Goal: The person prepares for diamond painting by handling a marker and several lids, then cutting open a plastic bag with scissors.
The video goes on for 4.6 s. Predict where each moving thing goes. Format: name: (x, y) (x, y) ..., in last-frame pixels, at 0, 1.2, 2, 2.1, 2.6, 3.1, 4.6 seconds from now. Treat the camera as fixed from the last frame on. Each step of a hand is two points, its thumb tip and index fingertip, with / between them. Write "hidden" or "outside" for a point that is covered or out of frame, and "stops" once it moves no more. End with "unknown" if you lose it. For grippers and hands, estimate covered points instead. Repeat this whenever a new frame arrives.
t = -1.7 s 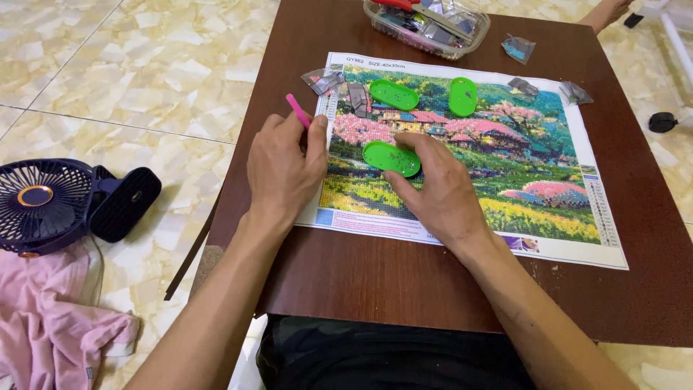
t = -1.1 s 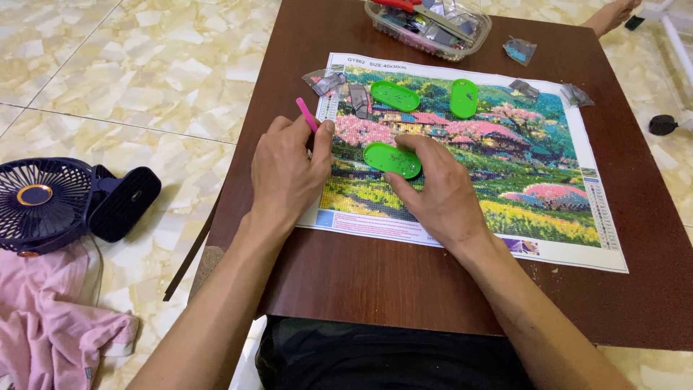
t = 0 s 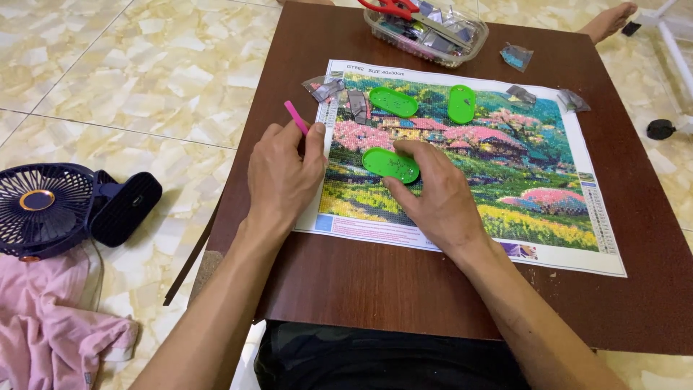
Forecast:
pink diamond painting pen: (303, 128) (308, 132) (309, 167) (318, 179) (322, 183) (315, 174) (311, 199)
left hand: (314, 125)/(314, 151) (319, 126)/(316, 155) (307, 173)/(319, 164) (309, 182)/(325, 172) (316, 183)/(328, 176) (307, 176)/(328, 171) (305, 202)/(322, 183)

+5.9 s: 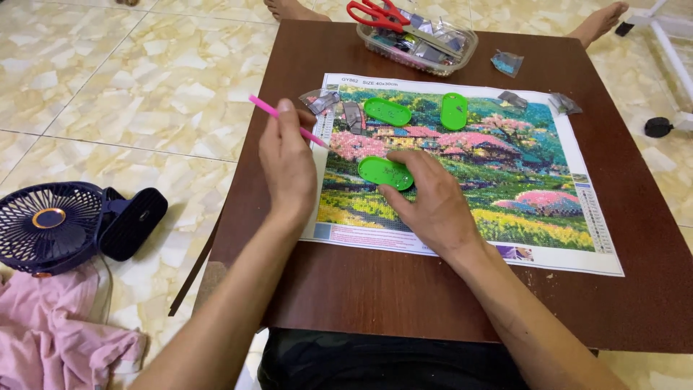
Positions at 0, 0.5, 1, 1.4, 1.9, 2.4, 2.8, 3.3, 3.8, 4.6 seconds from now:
pink diamond painting pen: (289, 122) (314, 138) (312, 130) (300, 128) (303, 137) (308, 138) (313, 139) stops
green oval plastic tray: (386, 173) (396, 164) (420, 165) (423, 173) (428, 176) (424, 181) (442, 175) (454, 186) stops
left hand: (281, 103)/(314, 124) (314, 120)/(335, 146) (312, 111)/(333, 137) (296, 108)/(323, 132) (302, 119)/(326, 142) (308, 121)/(329, 144) (314, 121)/(334, 145) (317, 123)/(335, 147) stops
right hand: (385, 187)/(389, 156) (396, 181)/(403, 147) (419, 182)/(428, 146) (420, 189)/(432, 152) (424, 193)/(438, 154) (422, 197)/(435, 160) (439, 192)/(455, 154) (450, 203)/(465, 165) stops

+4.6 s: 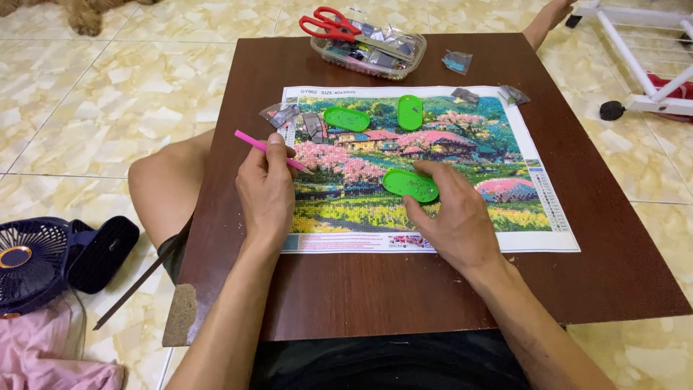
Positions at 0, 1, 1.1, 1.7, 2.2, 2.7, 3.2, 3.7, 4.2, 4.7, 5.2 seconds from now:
right hand: (407, 201)/(416, 166) (413, 196)/(418, 164) (412, 196)/(418, 164) (422, 200)/(394, 212) (465, 193)/(435, 199) (497, 194)/(482, 187) (514, 194)/(497, 193) (490, 215)/(464, 199) (499, 214)/(469, 209) (525, 206)/(489, 209) (555, 217)/(518, 205)

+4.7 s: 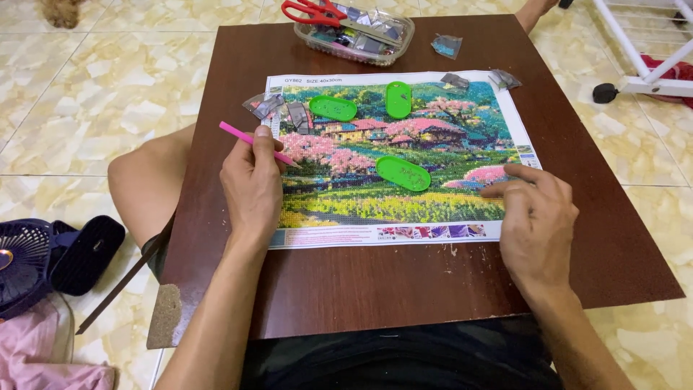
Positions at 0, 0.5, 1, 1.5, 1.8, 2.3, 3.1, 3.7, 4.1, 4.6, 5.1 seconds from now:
pink diamond painting pen: (259, 145) (262, 145) (262, 145) (261, 146) (261, 146) (261, 145) (262, 145) (245, 140) (243, 143) (242, 135) (330, 139)
green oval plastic tray: (403, 173) (403, 173) (403, 173) (403, 173) (403, 173) (403, 173) (403, 173) (402, 173) (403, 163) (392, 158) (383, 151)
left hand: (261, 130)/(283, 156) (264, 130)/(285, 158) (264, 130)/(285, 159) (264, 130)/(285, 158) (264, 130)/(285, 158) (264, 130)/(285, 158) (264, 128)/(285, 156) (250, 125)/(272, 142) (250, 128)/(270, 148) (254, 125)/(279, 132) (360, 166)/(354, 135)
right hand: (517, 193)/(480, 197) (547, 203)/(510, 192) (587, 190)/(563, 180) (568, 187)/(559, 176) (510, 197)/(503, 183) (498, 198)/(494, 188) (473, 197)/(492, 165) (400, 188)/(409, 149) (403, 180)/(411, 140) (394, 178)/(402, 134) (390, 170)/(394, 118)

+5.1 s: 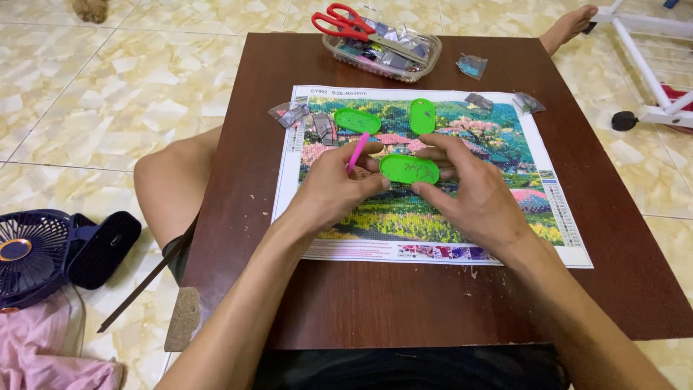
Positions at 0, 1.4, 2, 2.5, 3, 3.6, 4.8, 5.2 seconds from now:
pink diamond painting pen: (356, 155) (328, 160) (329, 167) (355, 179) (360, 181) (357, 178) (341, 180) (340, 182)
green oval plastic tray: (409, 170) (369, 162) (371, 169) (387, 180) (391, 179) (384, 174) (376, 178) (374, 180)
green oval plastic tray: (422, 116) (423, 114) (408, 178) (409, 184) stops
left hand: (385, 183)/(379, 152) (358, 182)/(344, 158) (357, 188)/(345, 161) (377, 196)/(369, 169) (378, 194)/(371, 168) (383, 187)/(372, 164) (368, 188)/(356, 163) (367, 191)/(355, 165)
right hand: (416, 190)/(423, 139) (408, 126)/(438, 102) (411, 196)/(421, 157) (387, 215)/(376, 188) (397, 211)/(380, 191) (386, 202)/(369, 184) (399, 202)/(382, 180) (407, 210)/(377, 177)

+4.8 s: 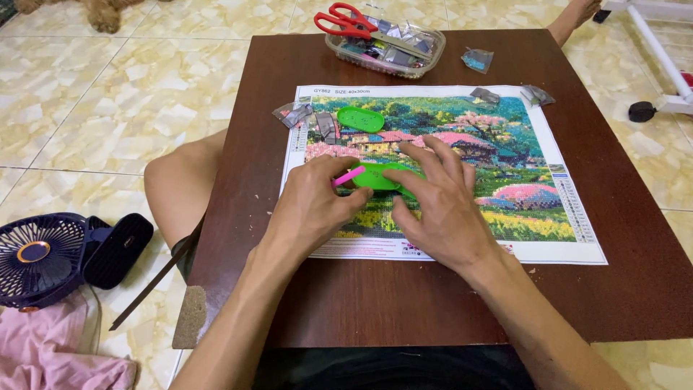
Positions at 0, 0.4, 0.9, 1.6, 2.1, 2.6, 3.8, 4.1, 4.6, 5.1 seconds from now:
pink diamond painting pen: (342, 179) (341, 181) (338, 180) (350, 177) (353, 180) (366, 189) (373, 198) (379, 201) (369, 192) (368, 190)
green oval plastic tray: (377, 177) (375, 178) (371, 177) (380, 172) (380, 173) (386, 173) (392, 174) (396, 175) (383, 168) (387, 165)
left hand: (368, 186)/(357, 162) (367, 189)/(356, 164) (363, 186)/(351, 161) (373, 183)/(361, 158) (372, 186)/(364, 155) (375, 188)/(379, 152) (361, 189)/(392, 157) (360, 192)/(399, 161) (361, 189)/(376, 151) (372, 187)/(382, 147)
right hand: (401, 200)/(383, 178) (409, 208)/(379, 175) (412, 207)/(386, 176) (416, 207)/(385, 175) (413, 198)/(394, 176) (416, 195)/(408, 165) (422, 191)/(414, 177) (420, 192)/(411, 176) (419, 192)/(414, 176) (415, 193)/(404, 168)

